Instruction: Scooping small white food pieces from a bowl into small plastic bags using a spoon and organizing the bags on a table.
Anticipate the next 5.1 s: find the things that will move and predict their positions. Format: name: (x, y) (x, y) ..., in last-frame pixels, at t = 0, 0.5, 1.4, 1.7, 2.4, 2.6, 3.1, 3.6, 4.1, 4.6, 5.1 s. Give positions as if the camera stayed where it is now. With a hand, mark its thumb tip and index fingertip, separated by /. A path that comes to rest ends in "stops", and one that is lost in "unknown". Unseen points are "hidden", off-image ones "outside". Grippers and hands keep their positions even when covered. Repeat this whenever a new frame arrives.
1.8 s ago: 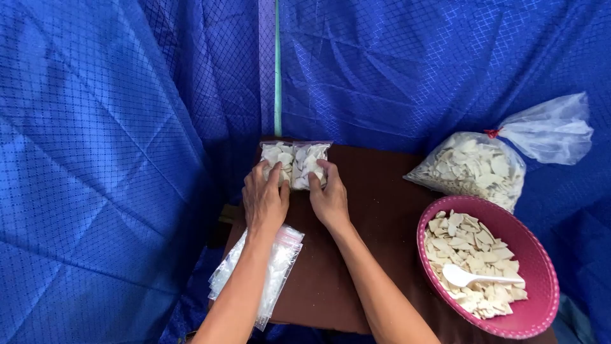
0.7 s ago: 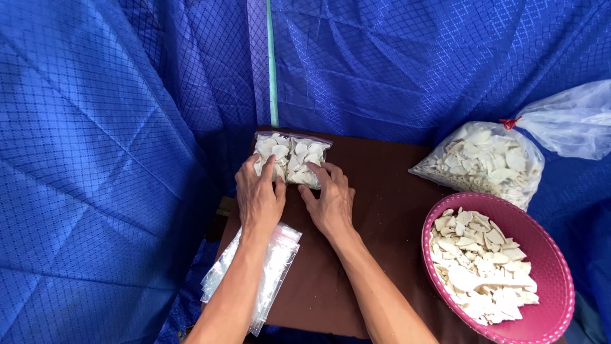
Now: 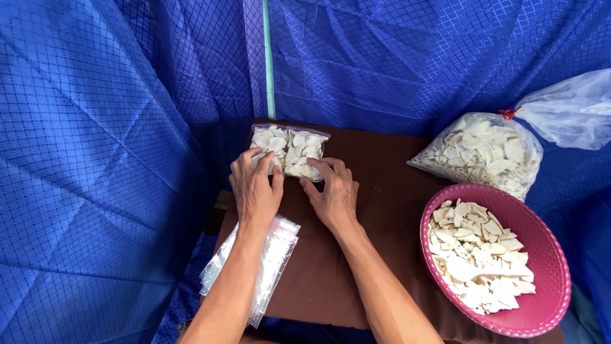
left hand: (277, 169)/(275, 156) (277, 169)/(275, 157) (277, 172)/(270, 158) (273, 166)/(268, 157) (249, 155)/(256, 156) (248, 157)/(255, 159) (252, 249)/(229, 225) (256, 240)/(240, 241) (246, 235)/(234, 240) (237, 244)/(222, 241) (239, 247)/(226, 239)
right hand: (303, 182)/(308, 162) (304, 182)/(309, 162) (303, 181)/(307, 162) (301, 181)/(305, 164) (269, 218)/(269, 204) (263, 232)/(261, 212) (266, 227)/(259, 206) (272, 222)/(271, 198) (280, 233)/(278, 225) (285, 235)/(286, 233) (288, 242)/(286, 228)

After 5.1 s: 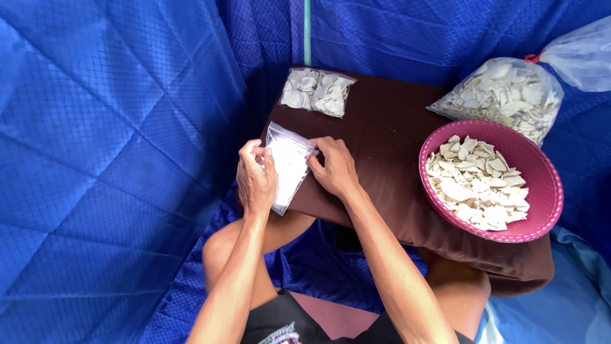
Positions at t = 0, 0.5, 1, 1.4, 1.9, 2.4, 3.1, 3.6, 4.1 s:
small clear empty zip bag: (287, 169) (288, 170) (311, 170) (349, 163) (348, 169) stops
left hand: (269, 151)/(260, 143) (269, 153)/(257, 139) (301, 164)/(296, 117) (324, 172)/(299, 129) (309, 154)/(302, 138) (317, 163)/(307, 143) (314, 165)/(312, 146) (315, 165)/(313, 147) (317, 160)/(316, 142)
right hand: (310, 158)/(310, 148) (312, 156)/(307, 142) (323, 162)/(330, 132) (373, 166)/(378, 165) (375, 175)/(392, 155) (378, 175)/(395, 155) (383, 179)/(402, 158) stops

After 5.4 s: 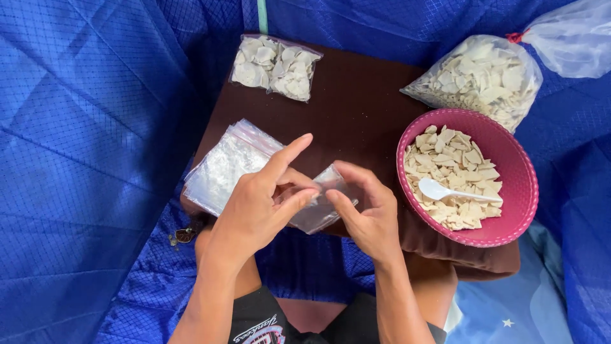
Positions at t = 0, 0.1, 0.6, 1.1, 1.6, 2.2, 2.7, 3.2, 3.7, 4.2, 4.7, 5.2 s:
small clear empty zip bag: (322, 199) (315, 197) (325, 199) (327, 204) (331, 206) (337, 249) (327, 268) (323, 270) (334, 242) (327, 195) (329, 196) (334, 193)
left hand: (312, 201)/(307, 138) (317, 205)/(300, 135) (312, 197)/(316, 194) (317, 205)/(318, 203) (320, 209)/(322, 203) (334, 247)/(337, 235) (338, 257)/(341, 250) (333, 253)/(335, 248) (344, 226)/(346, 222) (334, 157)/(337, 156) (338, 154)/(342, 156) (331, 152)/(335, 156)
right hand: (330, 198)/(336, 168) (337, 193)/(335, 183) (339, 196)/(339, 192) (345, 199)/(347, 198) (355, 200)/(350, 193) (375, 229)/(371, 216) (352, 248)/(352, 231) (347, 249)/(346, 240) (354, 223)/(352, 211) (351, 168)/(349, 159) (351, 172)/(348, 163) (355, 172)/(362, 157)

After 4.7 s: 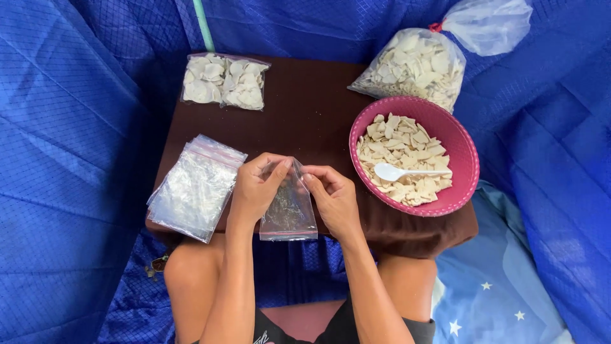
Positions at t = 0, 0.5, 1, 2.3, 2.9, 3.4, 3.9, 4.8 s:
small clear empty zip bag: (288, 202) (292, 198) (282, 175) (291, 167) (297, 165) (277, 175) (287, 218) (287, 194)
left hand: (289, 161)/(294, 162) (282, 161)/(287, 163) (248, 146)/(258, 148) (280, 155)/(272, 138) (297, 165)/(295, 164) (279, 170)/(269, 169) (265, 195)/(293, 166) (299, 152)/(292, 164)
right hand: (304, 176)/(301, 168) (308, 175)/(313, 160) (296, 188)/(302, 163) (307, 162)/(304, 159) (315, 153)/(310, 141) (316, 160)/(327, 133) (303, 187)/(300, 184) (312, 185)/(314, 182)

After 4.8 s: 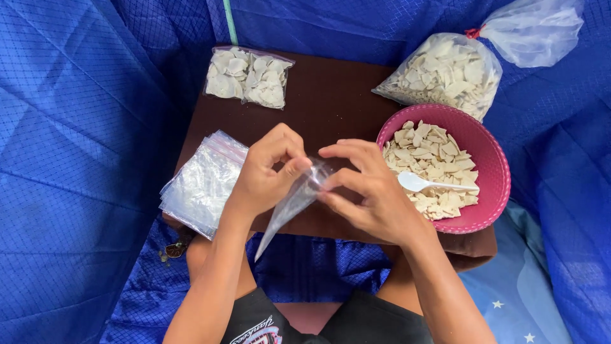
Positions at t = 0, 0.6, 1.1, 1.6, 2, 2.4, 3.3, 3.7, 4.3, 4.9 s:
small clear empty zip bag: (296, 201) (328, 178) (317, 160) (307, 171) (305, 167) (306, 147) (308, 160) (318, 188) (320, 241) (329, 246)
left hand: (312, 159)/(303, 170) (317, 177)/(305, 123) (322, 186)/(315, 132) (299, 199)/(299, 142) (307, 194)/(308, 139) (262, 145)/(248, 125) (309, 204)/(298, 134) (328, 215)/(340, 145) (333, 240)/(311, 220) (338, 223)/(309, 237)
right hand: (323, 194)/(325, 191) (337, 157)/(343, 168) (323, 164)/(314, 168) (327, 173)/(322, 165) (318, 186)/(316, 183) (331, 168)/(322, 172) (325, 180)/(320, 187) (354, 197)/(326, 191) (343, 230)/(343, 228) (348, 245)/(354, 241)

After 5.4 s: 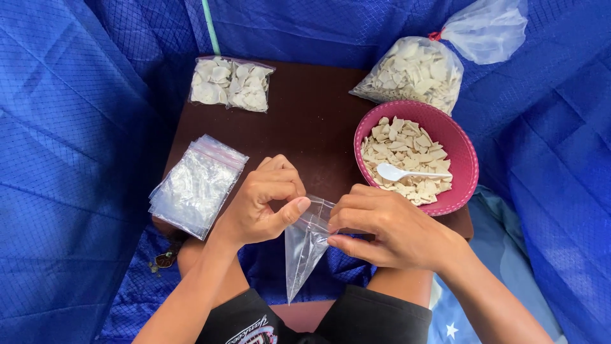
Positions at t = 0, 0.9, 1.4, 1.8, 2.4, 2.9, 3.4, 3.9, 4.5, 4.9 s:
small clear empty zip bag: (305, 239) (341, 198) (370, 129) (373, 125) (370, 128) (368, 132) (368, 130) stops
white plastic spoon: (406, 173) (406, 173) (400, 184) (421, 152) (438, 159) (423, 172) (437, 149) (452, 125) (456, 153) (473, 177)
left hand: (307, 205)/(293, 217) (346, 225)/(360, 175) (380, 168)/(384, 101) (382, 163)/(385, 97) (379, 167)/(382, 100) stops
right hand: (336, 243)/(337, 237) (365, 206)/(360, 204) (426, 188)/(421, 180) (452, 168)/(448, 162) (477, 173)/(461, 170) (441, 172)/(444, 183) (425, 181)/(431, 192) (473, 126)/(470, 132) (485, 153)/(477, 150) (498, 173)/(501, 191)

